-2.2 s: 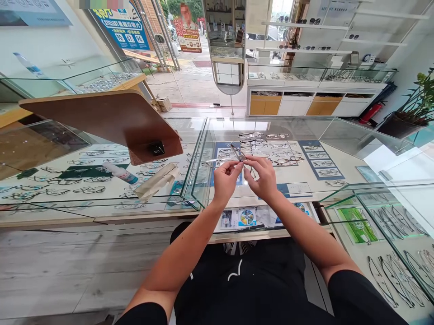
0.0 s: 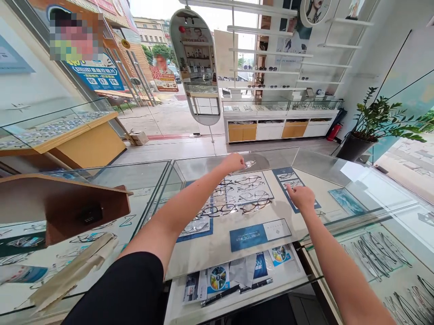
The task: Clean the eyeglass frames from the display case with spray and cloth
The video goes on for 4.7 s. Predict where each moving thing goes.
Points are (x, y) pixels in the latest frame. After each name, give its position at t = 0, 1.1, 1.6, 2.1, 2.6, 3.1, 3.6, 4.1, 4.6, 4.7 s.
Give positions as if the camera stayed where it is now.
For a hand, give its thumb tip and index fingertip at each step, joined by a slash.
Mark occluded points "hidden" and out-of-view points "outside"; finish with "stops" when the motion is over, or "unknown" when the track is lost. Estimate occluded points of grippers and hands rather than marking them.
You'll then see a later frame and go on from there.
thin round-rimmed eyeglasses: (248, 163) (192, 224) (192, 222) (194, 225) (193, 219) (199, 220) (183, 220) (165, 221) (188, 227) (190, 230)
left hand: (245, 168)/(243, 169) (188, 227)/(192, 223) (188, 228)/(192, 226) (192, 228)/(196, 226) (189, 226)/(194, 226) (194, 229)/(197, 229) (183, 226)/(188, 223) (166, 223)/(174, 220) (186, 236)/(190, 231) (185, 240)/(191, 234)
right hand: (288, 185)/(293, 199) (199, 217)/(213, 223) (192, 232)/(200, 228) (191, 233)/(202, 229) (212, 210)/(217, 211) (204, 222)/(209, 221) (208, 219)/(214, 222) (212, 218)/(219, 214) (188, 244)/(188, 229) (189, 244)/(190, 229)

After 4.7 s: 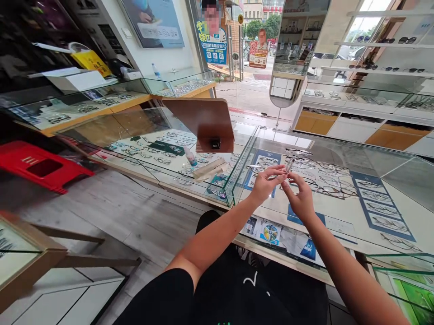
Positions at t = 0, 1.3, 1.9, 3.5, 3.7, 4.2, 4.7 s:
thin round-rimmed eyeglasses: (288, 173) (290, 178) (290, 198) (294, 193) (293, 191) (294, 192) (298, 200)
small spray bottle: (191, 157) (185, 158) (239, 180) hidden (183, 153) stops
left hand: (288, 177)/(286, 176) (193, 152)/(192, 155) (236, 159)/(242, 192) unknown
right hand: (283, 183)/(283, 174) (287, 182)/(283, 182) (289, 191)/(279, 192) (295, 193)/(284, 193) (294, 193)/(282, 192) (296, 194)/(284, 193) (301, 202)/(289, 200)

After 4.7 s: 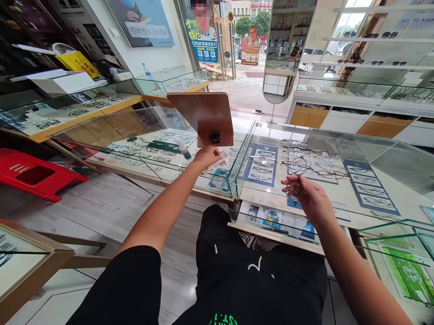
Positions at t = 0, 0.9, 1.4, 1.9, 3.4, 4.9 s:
thin round-rimmed eyeglasses: (296, 177) (293, 183) (292, 182) (291, 177) (283, 181) (279, 182)
beige cleaning cloth: (217, 162) (222, 159) (225, 156) (228, 152) (289, 183) (288, 173)
left hand: (222, 157)/(219, 157) (224, 154)/(222, 157) (226, 155)/(229, 154) (223, 136)/(224, 133) (286, 166)/(274, 166) (283, 166)/(278, 172)
right hand: (299, 178)/(288, 178) (296, 183)/(286, 184) (294, 183)/(283, 183) (293, 179)/(282, 180) (286, 180)/(271, 184) (281, 181)/(275, 184)

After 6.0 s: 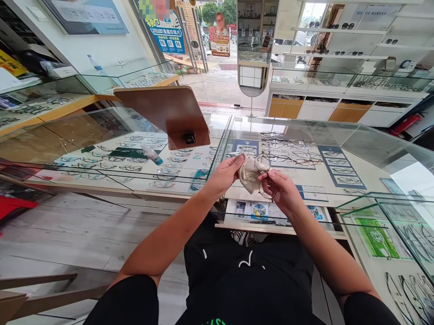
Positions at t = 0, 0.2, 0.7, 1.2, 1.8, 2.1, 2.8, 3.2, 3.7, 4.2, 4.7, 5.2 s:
thin round-rimmed eyeglasses: (264, 175) (274, 166) (265, 168) (266, 167) (266, 165) (265, 164) (264, 166) (262, 166) (262, 168) (264, 168) (274, 164) (273, 162)
beige cleaning cloth: (250, 173) (249, 178) (264, 191) (264, 188) (266, 188) (261, 187) (261, 188) (258, 190) (261, 192) (261, 190) (242, 172) (265, 176)
left hand: (247, 156)/(250, 163) (244, 160)/(249, 171) (267, 178)/(267, 186) (265, 171)/(268, 176) (266, 176)/(267, 178) (265, 174)/(265, 174) (261, 173)/(266, 173) (258, 170)/(263, 172) (260, 175)/(264, 174) (256, 171)/(261, 175) (229, 165)/(235, 163) (268, 202)/(276, 179)
right hand: (268, 173)/(263, 178) (277, 167)/(273, 172) (267, 167)/(262, 171) (267, 167)/(263, 170) (268, 165)/(264, 169) (265, 167)/(261, 172) (265, 167)/(263, 171) (263, 168)/(260, 171) (264, 169)/(261, 173) (266, 169)/(263, 172) (277, 164)/(273, 168) (274, 163)/(272, 167)

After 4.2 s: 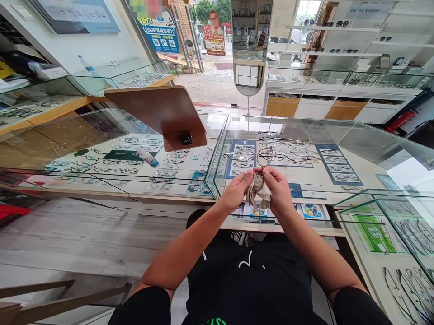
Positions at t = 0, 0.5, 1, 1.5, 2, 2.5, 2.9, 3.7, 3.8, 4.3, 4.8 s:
thin round-rimmed eyeglasses: (261, 168) (272, 164) (271, 162) (278, 159) (275, 164) (273, 170) (264, 186) (266, 185) (266, 183) (254, 164) (255, 162)
beige cleaning cloth: (258, 191) (239, 173) (262, 177) (252, 191) (205, 161) (204, 163) (204, 167) stops
left hand: (253, 171)/(259, 176) (226, 166)/(232, 164) (267, 203)/(274, 179) (242, 179)/(250, 176) (186, 148)/(193, 146) unknown
right hand: (263, 170)/(260, 173) (274, 164)/(271, 168) (271, 163)/(269, 167) (282, 156)/(280, 162) (280, 160)/(275, 167) (276, 165)/(272, 175) (264, 181)/(268, 190) (268, 177)/(271, 184) (273, 171)/(272, 178) (284, 165)/(282, 166) (283, 165)/(279, 163)

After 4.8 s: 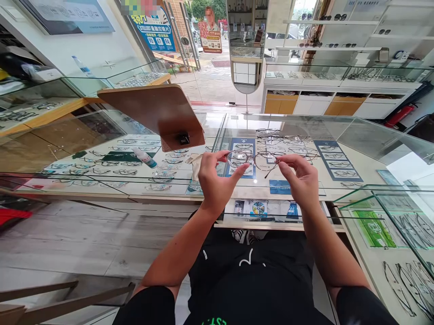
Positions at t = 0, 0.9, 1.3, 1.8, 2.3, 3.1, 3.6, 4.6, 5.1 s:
thin round-rimmed eyeglasses: (252, 161) (296, 5) (288, 56) (274, 96) (276, 104) (280, 111) (275, 112) (256, 155) (257, 167)
left hand: (247, 164)/(230, 153) (220, 17)/(222, 10) (231, 54)/(233, 52) (231, 99)/(233, 95) (234, 104)/(236, 100) (239, 111)/(243, 105) (245, 122)/(241, 101) (251, 164)/(231, 149) (252, 171)/(237, 157)
right hand: (280, 163)/(276, 161) (383, 7)/(366, 2) (345, 68)/(338, 63) (322, 104)/(317, 98) (317, 113)/(313, 106) (313, 120)/(311, 114) (316, 121)/(309, 114) (285, 159)/(281, 153) (284, 170)/(278, 166)

